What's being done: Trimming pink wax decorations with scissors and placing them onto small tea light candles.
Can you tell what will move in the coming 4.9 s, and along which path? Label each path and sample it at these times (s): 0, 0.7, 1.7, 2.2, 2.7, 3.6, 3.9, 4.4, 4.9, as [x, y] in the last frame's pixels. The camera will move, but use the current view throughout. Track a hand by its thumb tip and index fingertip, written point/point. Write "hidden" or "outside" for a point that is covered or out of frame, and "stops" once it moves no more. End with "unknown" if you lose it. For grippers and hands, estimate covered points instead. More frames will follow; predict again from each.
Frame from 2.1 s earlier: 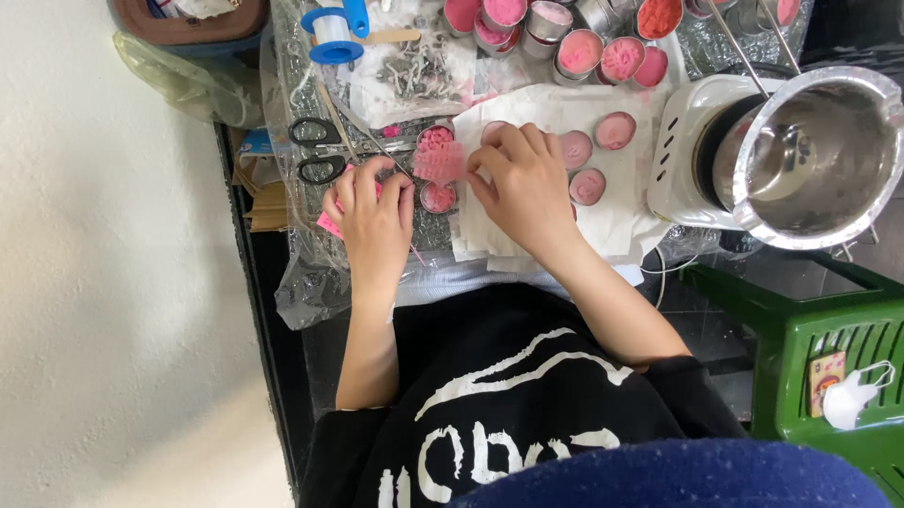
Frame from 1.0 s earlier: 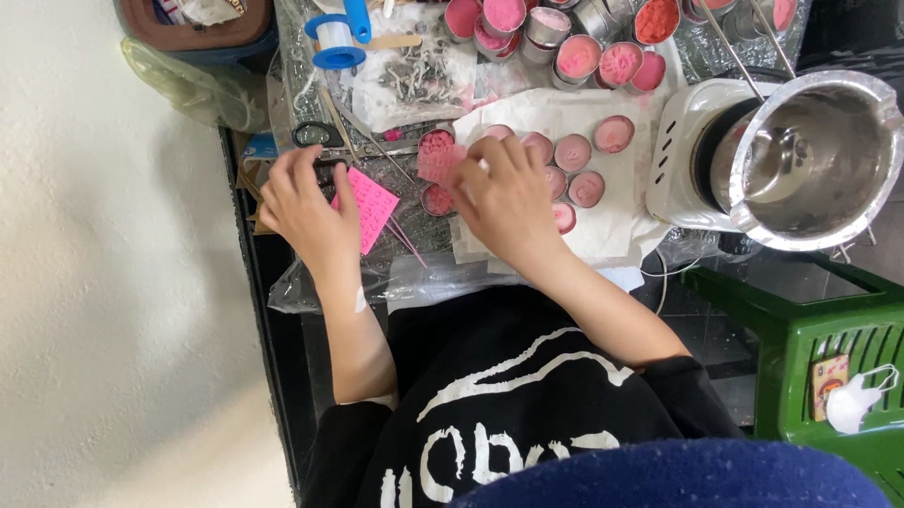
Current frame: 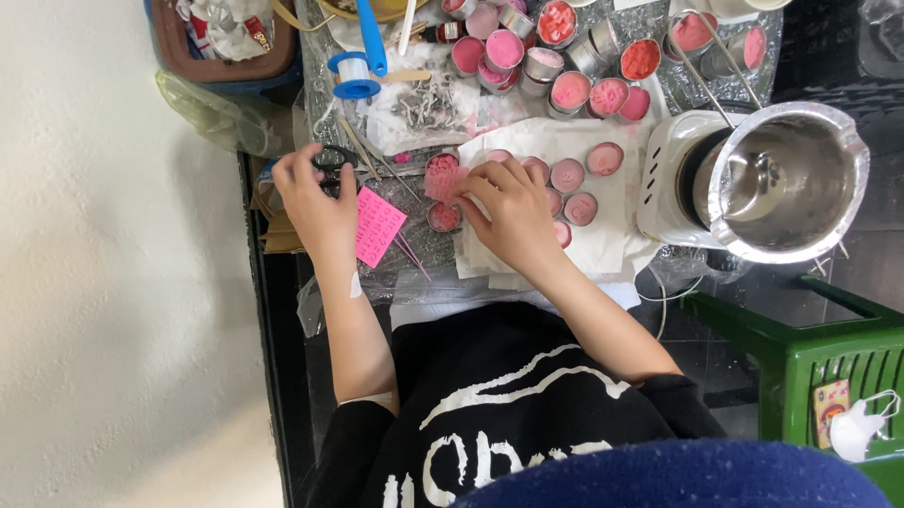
metal tweezers: hidden hidden [477, 196] [481, 194] [486, 196] [893, 300] outside outside [790, 309]
left hand: [349, 167]/[320, 148] [381, 173]/[377, 172] [443, 218]/[434, 212] [421, 206]/[416, 202] [417, 207]/[411, 201] [773, 206]/[818, 188] [815, 253]/[820, 240] [770, 220]/[764, 206] [617, 183]/[643, 155]
right hand: [459, 201]/[461, 190] [462, 203]/[463, 194] [480, 206]/[475, 186] [480, 206]/[477, 186] [482, 204]/[479, 186] [800, 258]/[844, 235] [808, 262]/[844, 247] [817, 264]/[847, 240] [710, 254]/[736, 206]

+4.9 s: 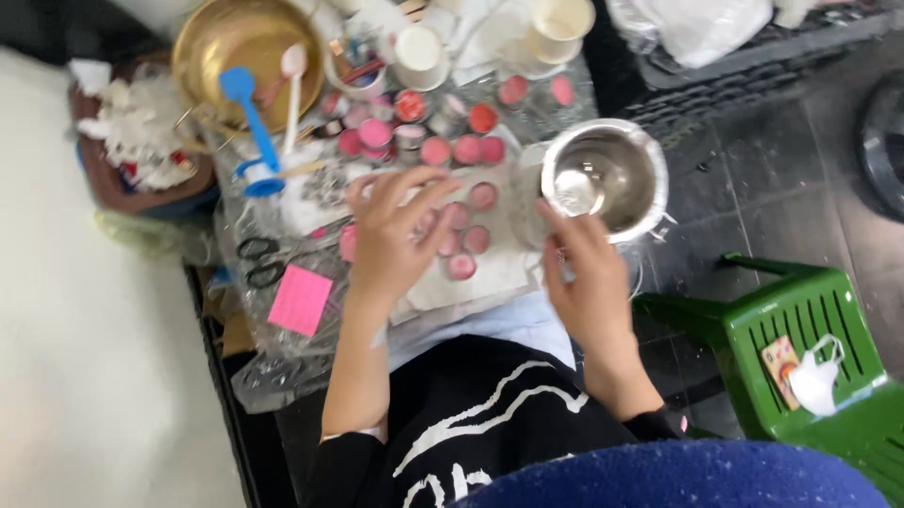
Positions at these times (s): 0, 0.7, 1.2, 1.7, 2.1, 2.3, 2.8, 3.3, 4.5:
black-handled scissors: [285, 255] [282, 268] [245, 273] [404, 244] [451, 232] [443, 246] [436, 257] [429, 260] [510, 281]
pink molded wax sheet: [349, 244] [349, 244] [349, 244] [349, 244] [362, 248] [359, 245] [357, 244] [374, 253] [478, 233]
metal tweezers: [562, 260] [405, 272] [325, 278] stops
left hand: [453, 213]/[457, 188] [288, 280]/[263, 258] [251, 293]/[223, 269] [389, 275]/[365, 252] [351, 255]/[332, 242] [367, 253]/[340, 245] [353, 253]/[344, 244] [377, 265]/[364, 246] [484, 243]/[480, 220]
right hand: [547, 242]/[540, 201] [324, 290]/[316, 265] [336, 275]/[328, 260] [413, 256]/[398, 236] [451, 246]/[437, 220] [446, 267]/[433, 236] [428, 283]/[433, 251] [428, 301]/[418, 267] [527, 333]/[484, 288]

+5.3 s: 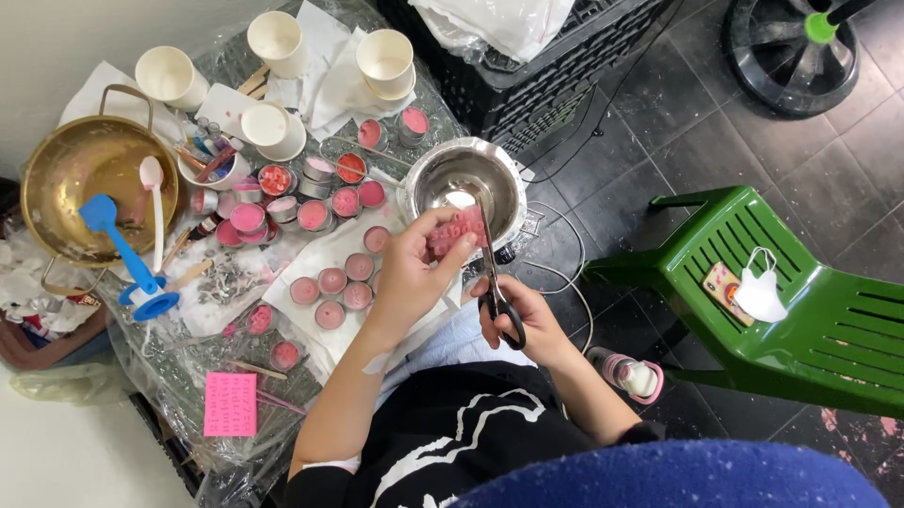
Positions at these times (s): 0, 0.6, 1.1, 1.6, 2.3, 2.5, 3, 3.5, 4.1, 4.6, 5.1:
black-handled scissors: [493, 279] [496, 279] [512, 268] [510, 205] [504, 207] [508, 204] [475, 272] [477, 268] [485, 264] [481, 274] [483, 272]
pink molded wax sheet: [458, 231] [442, 216] [435, 223] [428, 239] [431, 236] [427, 229] [424, 213] [424, 210] [426, 200] stops
left hand: [470, 239]/[465, 217] [452, 225]/[445, 205] [448, 232]/[455, 216] [443, 249]/[448, 234] [447, 254]/[455, 239] [443, 248]/[451, 232] [433, 227]/[442, 218] [437, 226]/[445, 210] [441, 218]/[448, 204] stops
right hand: [502, 320]/[476, 293] [510, 317]/[480, 287] [519, 300]/[490, 284] [473, 248]/[484, 210] [468, 248]/[478, 213] [473, 248]/[483, 214] [495, 318]/[458, 290] [498, 314]/[461, 291] [503, 311]/[466, 282] [468, 313]/[468, 281] [468, 310]/[474, 273]

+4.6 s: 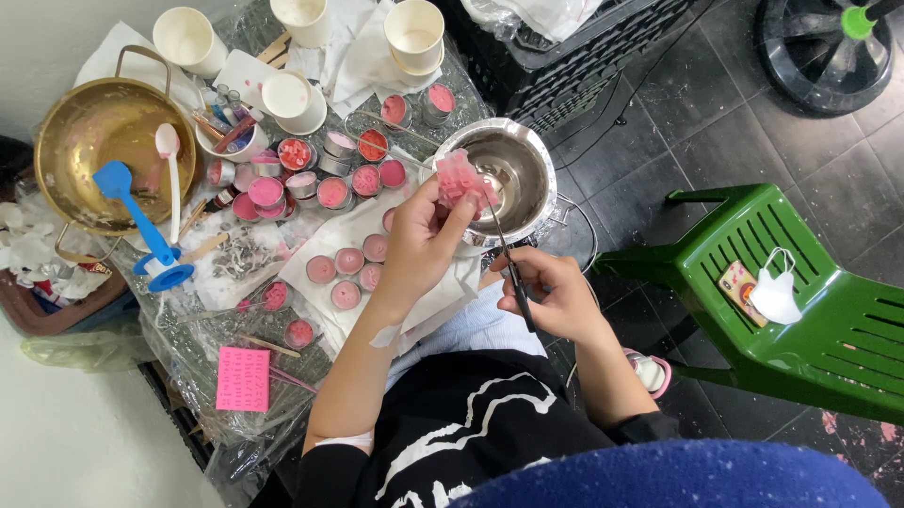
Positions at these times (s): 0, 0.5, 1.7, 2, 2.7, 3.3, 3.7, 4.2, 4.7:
black-handled scissors: [510, 264] [512, 262] [510, 253] [508, 251] [547, 197] [515, 198] [502, 217] [500, 234] [536, 221]
pink molded wax sheet: [460, 181] [464, 182] [458, 175] [453, 175] [450, 194] [306, 275] [303, 284] [300, 293] [300, 293]
small pink wax piece: hidden hidden hidden hidden [494, 211] [469, 223] [446, 246] [449, 262] [477, 242]
left hand: [472, 199]/[479, 185] [473, 201]/[481, 186] [476, 177]/[476, 162] [475, 176]/[473, 160] [479, 196]/[472, 179] [323, 263]/[313, 255] [320, 271]/[299, 254] [433, 264]/[432, 257] [468, 246]/[470, 240]
right hand: [495, 303]/[496, 270] [495, 300]/[502, 262] [499, 288]/[501, 255] [498, 286]/[499, 253] [510, 236]/[518, 202] [476, 231]/[490, 202] [458, 257]/[471, 225] [462, 268]/[473, 235] [488, 249]/[508, 217]

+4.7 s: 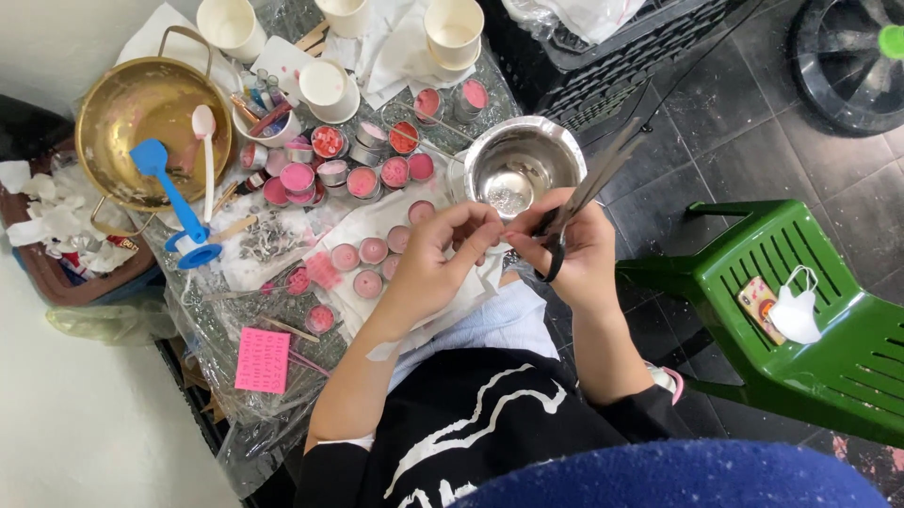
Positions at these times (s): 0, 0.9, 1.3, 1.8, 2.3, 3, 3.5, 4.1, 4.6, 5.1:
black-handled scissors: [565, 214] [587, 187] [585, 188] [584, 202] [594, 191] [403, 324] [387, 330] [385, 333] [375, 341] [366, 345]
small pink wax piece: [504, 231] [530, 206] [528, 214] [525, 214] [509, 204] [366, 300] [353, 315] [342, 314] [331, 316] [328, 327]
left hand: [496, 234]/[498, 229] [519, 210]/[521, 194] [521, 218]/[521, 206] [516, 220]/[517, 211] [504, 205]/[514, 203] [357, 305]/[363, 299] [343, 325]/[348, 320] [334, 325]/[342, 317] [323, 329]/[331, 323] [324, 329]/[325, 324]
right hand: [514, 240]/[537, 209] [537, 215]/[558, 180] [536, 219]/[556, 184] [535, 222]/[562, 187] [547, 228]/[572, 183] [405, 376]/[396, 326] [393, 368]/[385, 324] [392, 371]/[387, 330] [377, 376]/[375, 342] [366, 374]/[374, 345]

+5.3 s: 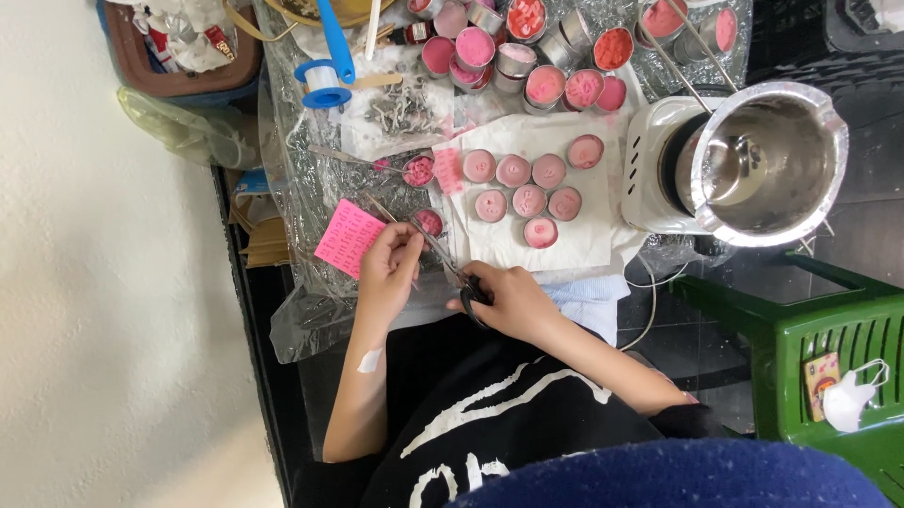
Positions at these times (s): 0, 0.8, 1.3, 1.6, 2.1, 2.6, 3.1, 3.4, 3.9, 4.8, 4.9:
black-handled scissors: [458, 274] [458, 277] [459, 279] [461, 279] [460, 280] [461, 278] [465, 278] [469, 276] [473, 277] [528, 275] [552, 275]
small pink wax piece: [422, 237] [420, 229] [417, 234] [417, 233] [415, 230] [413, 232] [423, 225] [431, 221] [430, 219] hidden hidden
left hand: [419, 239]/[422, 235] [412, 231]/[418, 225] [408, 232]/[413, 225] [406, 233]/[413, 227] [404, 234]/[408, 226] [405, 236]/[406, 227] [419, 232]/[415, 221] [430, 229]/[422, 221] [431, 229]/[425, 216] [453, 240]/[451, 198] [518, 260]/[505, 186]
right hand: [453, 304]/[465, 281] [454, 308]/[456, 289] [459, 307]/[452, 299] [464, 306]/[452, 302] [465, 299]/[451, 302] [460, 306]/[453, 299] [478, 314]/[458, 305] [480, 310]/[460, 300] [483, 310]/[466, 299] [529, 295]/[532, 269] [536, 300]/[554, 272]

